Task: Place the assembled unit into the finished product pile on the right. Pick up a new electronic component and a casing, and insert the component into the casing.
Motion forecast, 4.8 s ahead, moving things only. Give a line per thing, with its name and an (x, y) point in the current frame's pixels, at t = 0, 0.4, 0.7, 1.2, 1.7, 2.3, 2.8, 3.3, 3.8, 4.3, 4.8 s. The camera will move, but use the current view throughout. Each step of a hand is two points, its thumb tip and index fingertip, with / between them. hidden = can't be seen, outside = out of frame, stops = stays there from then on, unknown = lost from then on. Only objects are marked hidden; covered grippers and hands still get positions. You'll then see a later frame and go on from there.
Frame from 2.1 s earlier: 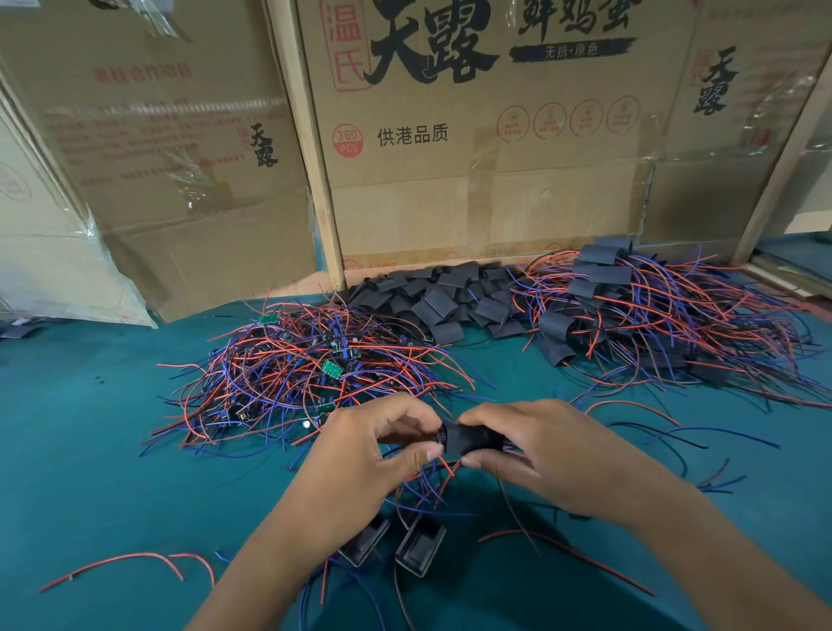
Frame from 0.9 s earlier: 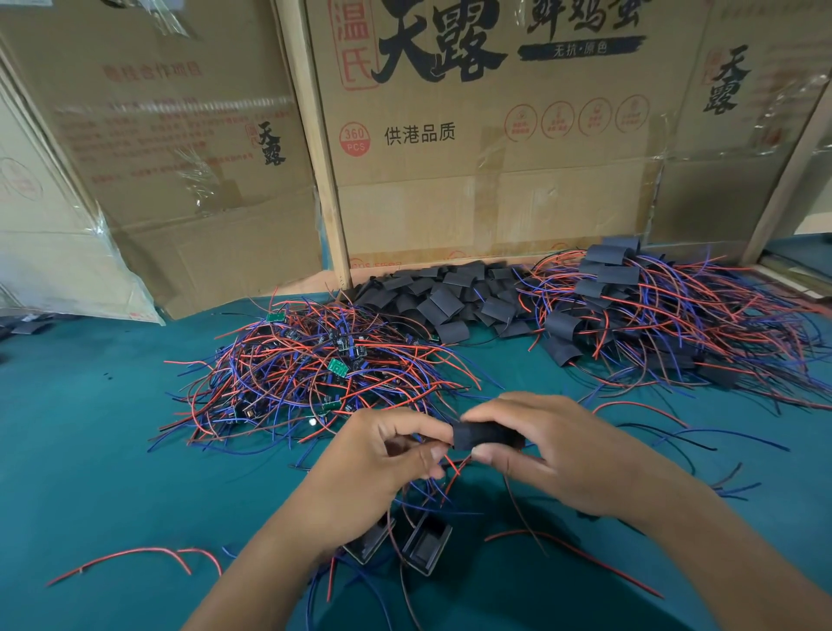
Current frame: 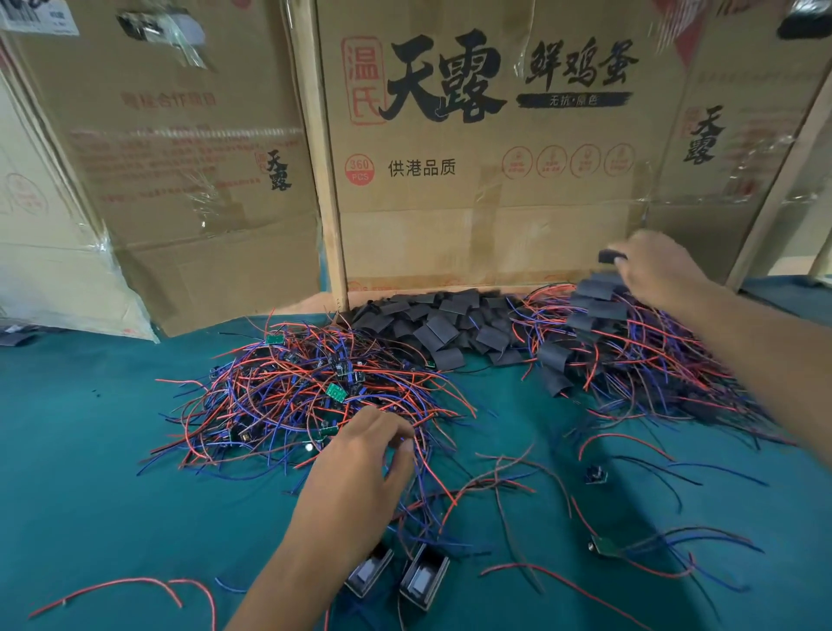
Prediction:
black sleeve casing: (611, 256) (612, 282) stops
small circuit board with wires: hidden hidden hidden hidden hidden hidden (361, 355) (393, 368) (382, 386) (363, 390) (358, 394)
left hand: (410, 437)/(418, 445) (359, 421)/(359, 436) (328, 439)/(324, 453) (310, 428)/(305, 450) (305, 427)/(298, 458) (317, 429)/(309, 460) (318, 412)/(311, 437) (331, 409)/(345, 401) (377, 397)/(384, 390) (356, 395)/(366, 374) (350, 397)/(362, 388)
right hand: (625, 259)/(619, 258) (537, 287)/(530, 282) (350, 379)/(360, 381) (322, 401)/(340, 375) (346, 381)/(362, 361) (329, 360)/(339, 348) (356, 363)/(361, 345) (370, 347)/(382, 342) (363, 349)/(386, 379) (434, 338)/(449, 347) (448, 364)/(469, 359)

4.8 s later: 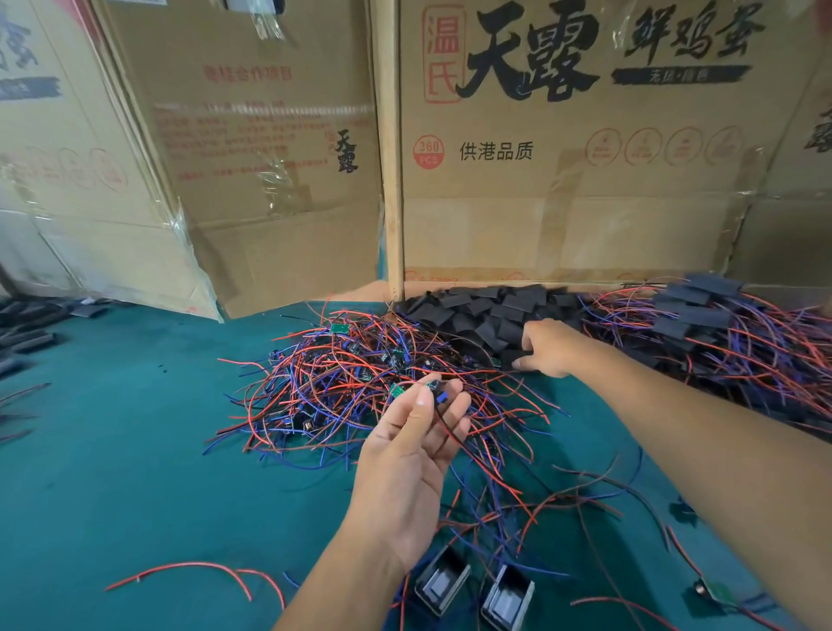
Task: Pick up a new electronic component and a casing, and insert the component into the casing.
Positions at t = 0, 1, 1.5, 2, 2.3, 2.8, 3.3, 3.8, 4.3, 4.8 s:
small circuit board with wires: (437, 392) (432, 374) (413, 375) (413, 380) (492, 419) (544, 443) stops
black sleeve casing: (530, 349) (598, 478) (583, 489) (582, 496) (586, 490) (601, 470) (602, 471) (596, 472) stops
left hand: (428, 395)/(441, 386) (420, 379)/(418, 377) (418, 374)/(434, 370) (425, 379)/(433, 378) (518, 429)/(507, 418) (529, 433)/(548, 436) (530, 438)/(533, 464) (534, 435)/(538, 462) (539, 437)/(538, 467) (552, 452)/(536, 474)
right hand: (514, 364)/(537, 360) (570, 514)/(571, 468) (550, 519)/(558, 480) (551, 525)/(555, 480) (543, 513)/(550, 463) (558, 486)/(564, 435) (556, 487)/(562, 435) (552, 488)/(559, 430) (556, 483)/(566, 434) (560, 478)/(562, 432)

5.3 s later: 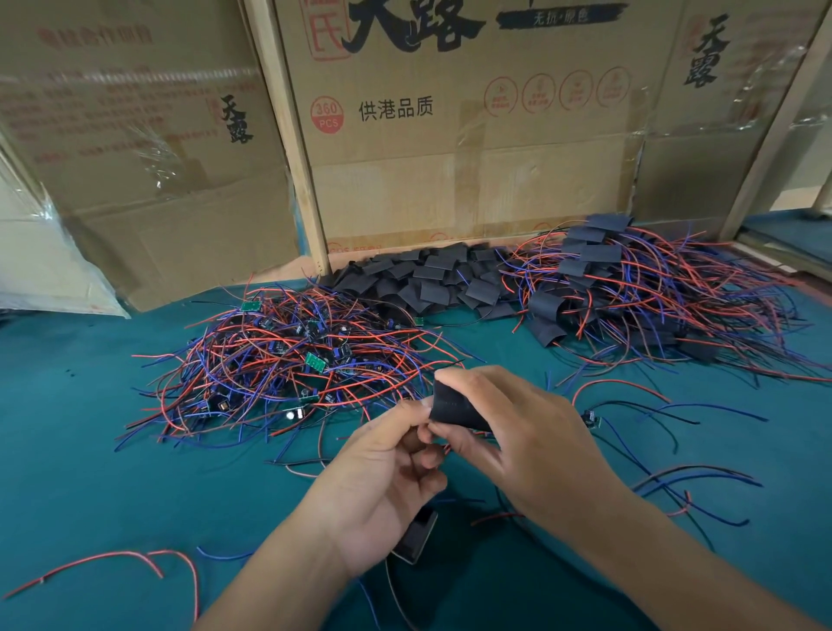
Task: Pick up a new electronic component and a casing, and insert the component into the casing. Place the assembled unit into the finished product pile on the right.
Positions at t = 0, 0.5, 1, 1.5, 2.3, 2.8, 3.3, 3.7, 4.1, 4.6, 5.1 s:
black sleeve casing: (459, 405) (447, 408) (577, 227) (589, 225) (606, 222) stops
small circuit board with wires: hidden hidden hidden hidden (314, 348) (357, 314) (323, 372) (303, 369) (306, 367) (327, 360) (400, 390)
black sleeve casing: hidden hidden hidden hidden hidden hidden hidden (482, 283) (500, 214) (526, 381) (479, 447)
left hand: (440, 407)/(426, 427) (448, 411)/(427, 424) (382, 379)/(390, 363) (312, 370)/(317, 367) (243, 382)/(245, 378) (321, 365)/(343, 372) (347, 356)/(352, 345) (317, 354)/(313, 325) (314, 353)/(324, 332) (308, 343)/(334, 322) (393, 368)/(419, 343)
right hand: (439, 417)/(441, 376) (457, 419)/(442, 389) (569, 233)/(582, 217) (577, 235)/(586, 230) (309, 359)/(327, 332) (334, 308)/(356, 304) (434, 267)/(432, 262) (481, 294)/(492, 278) (483, 228)/(489, 228) (499, 399)/(485, 372) (432, 458)/(469, 444)

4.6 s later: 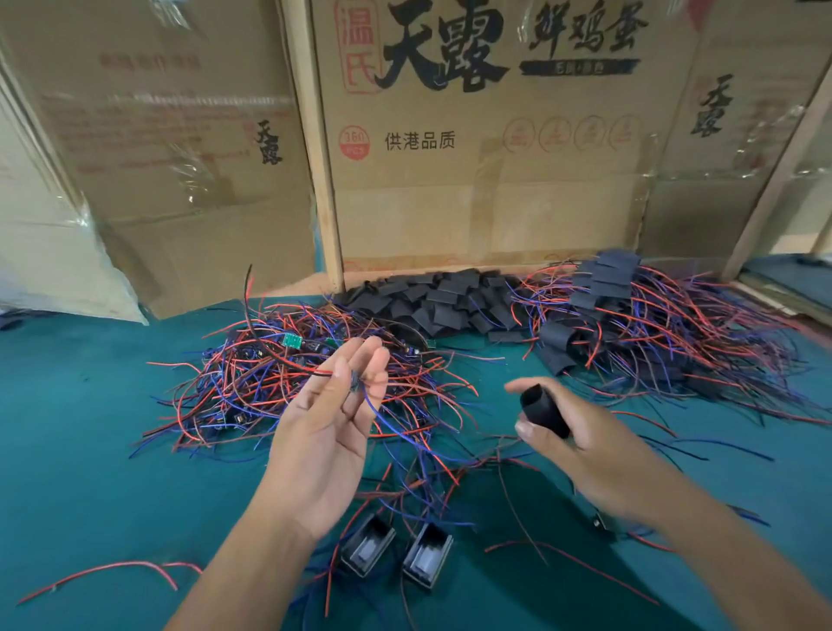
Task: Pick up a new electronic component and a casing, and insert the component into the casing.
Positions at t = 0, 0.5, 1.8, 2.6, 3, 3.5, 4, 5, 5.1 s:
small circuit board with wires: (354, 380) (428, 414) (464, 447) (449, 529) (453, 514) (458, 498) (461, 483) (489, 437) (486, 440)
black sleeve casing: (545, 411) (503, 475) (498, 466) (529, 432) (516, 442) (485, 446) (408, 383) (439, 412) (439, 410)
left hand: (338, 363)/(360, 343) (424, 393)/(446, 369) (446, 405)/(467, 385) (465, 413)/(461, 465) (480, 435)/(472, 459) (487, 431)/(499, 449) (393, 382)/(426, 391) (453, 426)/(435, 410) (449, 423)/(432, 411)
right hand: (517, 428)/(505, 400) (458, 482)/(491, 471) (477, 485)/(502, 470) (473, 441)/(511, 428) (475, 443)/(494, 423) (463, 475)/(452, 361) (433, 482)/(458, 497) (491, 445)/(490, 430) (486, 444)/(485, 433)

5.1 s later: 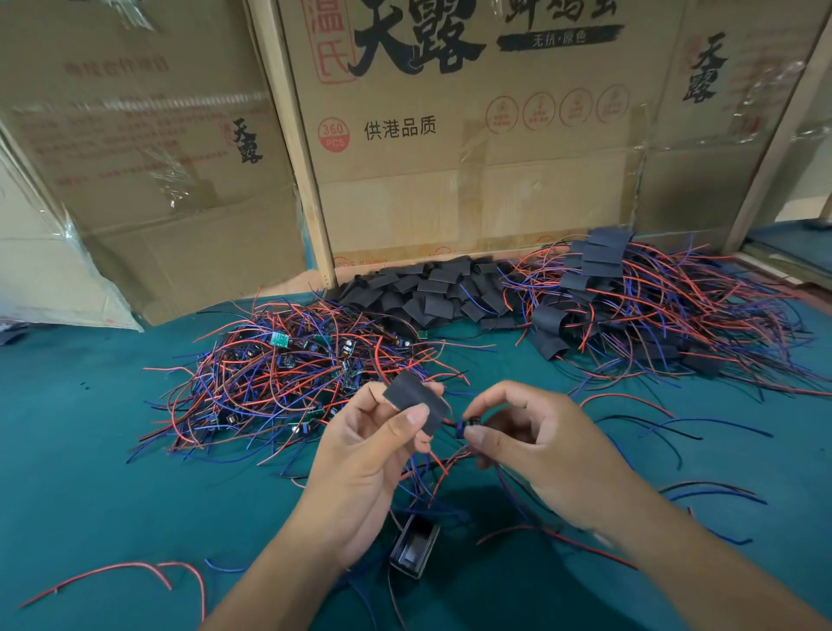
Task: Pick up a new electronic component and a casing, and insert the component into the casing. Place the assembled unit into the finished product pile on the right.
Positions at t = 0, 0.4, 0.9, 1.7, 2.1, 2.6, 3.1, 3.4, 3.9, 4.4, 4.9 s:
small circuit board with wires: (465, 428) (461, 415) (459, 408) (462, 411) hidden hidden hidden hidden hidden hidden hidden
black sleeve casing: (416, 401) (422, 405) (419, 404) (426, 410) (432, 410) (462, 430) (470, 428) (534, 294) (603, 232) stops
left hand: (424, 413)/(411, 401) (435, 416)/(429, 394) (427, 413)/(428, 399) (431, 418)/(430, 411) (447, 418)/(442, 398) (483, 451)/(464, 405) (430, 405)/(439, 464) (408, 394)/(417, 408) (402, 402)/(403, 406) (306, 396)/(322, 393) (287, 399)/(302, 393)
right hand: (464, 432)/(465, 421) (471, 415)/(471, 417) (475, 410)/(473, 411) (468, 418)/(465, 413) (468, 423)/(460, 418) (468, 432)/(459, 438) (469, 432)/(467, 437) (526, 293)/(525, 293) (608, 236)/(631, 245) (463, 305)/(461, 305) (344, 366)/(352, 356)

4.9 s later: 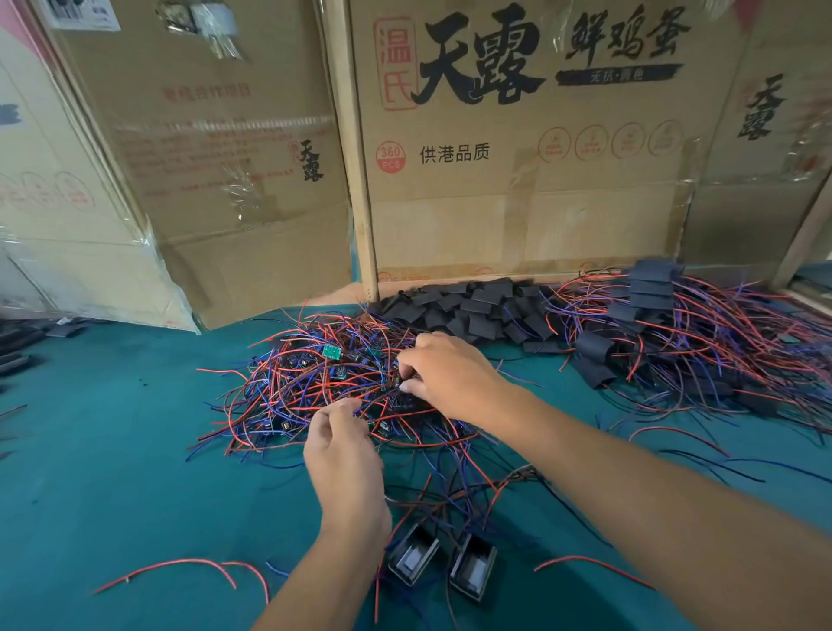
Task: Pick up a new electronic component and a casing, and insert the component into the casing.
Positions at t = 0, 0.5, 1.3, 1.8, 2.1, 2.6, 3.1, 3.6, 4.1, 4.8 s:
small circuit board with wires: (403, 377) (415, 356) (467, 300) (429, 392) (408, 390) (341, 376) (359, 382) (360, 377) (383, 377) (410, 388)
black sleeve casing: hidden hidden hidden hidden hidden hidden (434, 311) (528, 339) (558, 404) (531, 421)
left hand: (345, 411)/(360, 407) (358, 408)/(377, 409) (415, 402)/(407, 394) (410, 384)/(444, 377) (417, 389)/(441, 384) (350, 373)/(366, 360) (365, 379)/(381, 364) (365, 376)/(387, 361) (380, 375)/(406, 360) (413, 386)/(437, 369)
right hand: (397, 381)/(403, 372) (412, 360)/(420, 354) (468, 306)/(480, 301) (453, 400)/(443, 389) (426, 415)/(434, 400) (479, 369)/(476, 369) (422, 322)/(447, 314) (518, 361)/(516, 334) (568, 426)/(551, 394) (533, 443)/(525, 402)

